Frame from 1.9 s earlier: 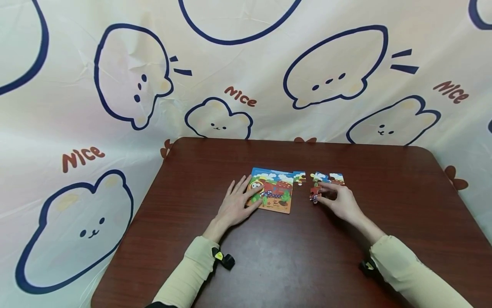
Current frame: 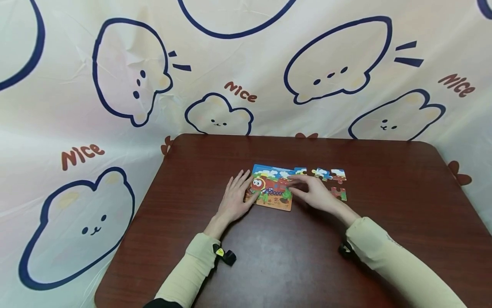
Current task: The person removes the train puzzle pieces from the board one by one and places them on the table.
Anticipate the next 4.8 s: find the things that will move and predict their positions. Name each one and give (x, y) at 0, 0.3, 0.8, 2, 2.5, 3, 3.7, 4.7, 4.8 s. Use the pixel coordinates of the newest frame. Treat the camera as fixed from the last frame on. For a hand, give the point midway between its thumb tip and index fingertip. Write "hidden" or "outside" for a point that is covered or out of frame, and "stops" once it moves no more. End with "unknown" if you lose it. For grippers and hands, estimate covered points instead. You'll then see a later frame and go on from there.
train-face puzzle piece: (259, 183) (259, 183) (259, 183) (260, 183) (259, 182) (260, 182) (281, 182) (299, 190) (299, 190)
right hand: (283, 184) (266, 182) (262, 183) (259, 184) (259, 183) (260, 183) (281, 182) (297, 189) (297, 189)

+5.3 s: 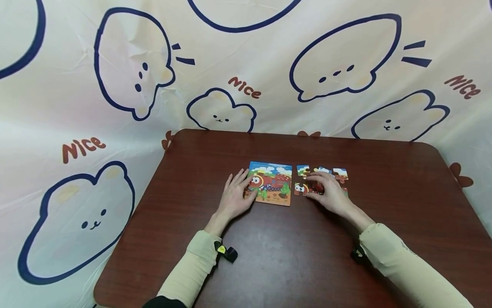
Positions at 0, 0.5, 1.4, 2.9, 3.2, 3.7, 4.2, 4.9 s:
corner puzzle piece with cactus and rock: (284, 196) (284, 196) (283, 196) (283, 195) (283, 194) (284, 194) (314, 193) (340, 206)
left hand: (251, 182) (261, 194) (268, 204) stops
right hand: (301, 186) (285, 192) (275, 194) (274, 191) (275, 190) (283, 189) (312, 191) (338, 205)

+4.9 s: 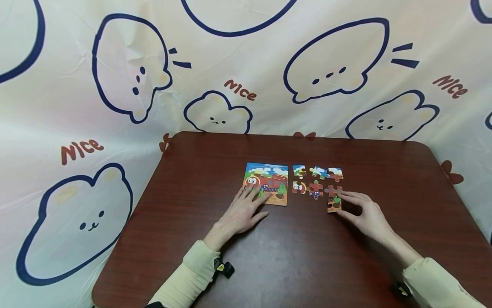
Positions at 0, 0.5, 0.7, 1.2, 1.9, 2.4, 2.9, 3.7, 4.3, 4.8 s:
left hand: (264, 203) (264, 203) (262, 202) (256, 204) (253, 206) (253, 207) unknown
right hand: (333, 203) (336, 208) (336, 205) (319, 193) (278, 191) (262, 192) (264, 190) (260, 196) (261, 196) (269, 190)

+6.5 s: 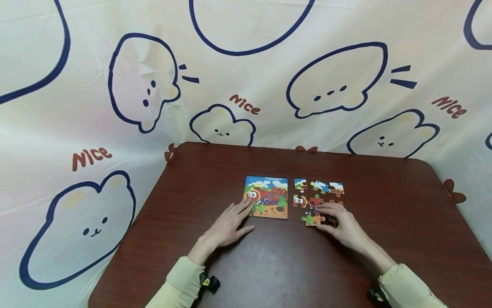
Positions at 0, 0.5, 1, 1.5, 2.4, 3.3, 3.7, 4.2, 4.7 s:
right hand: (312, 217) (314, 218) (313, 211) (292, 202) (258, 206) stops

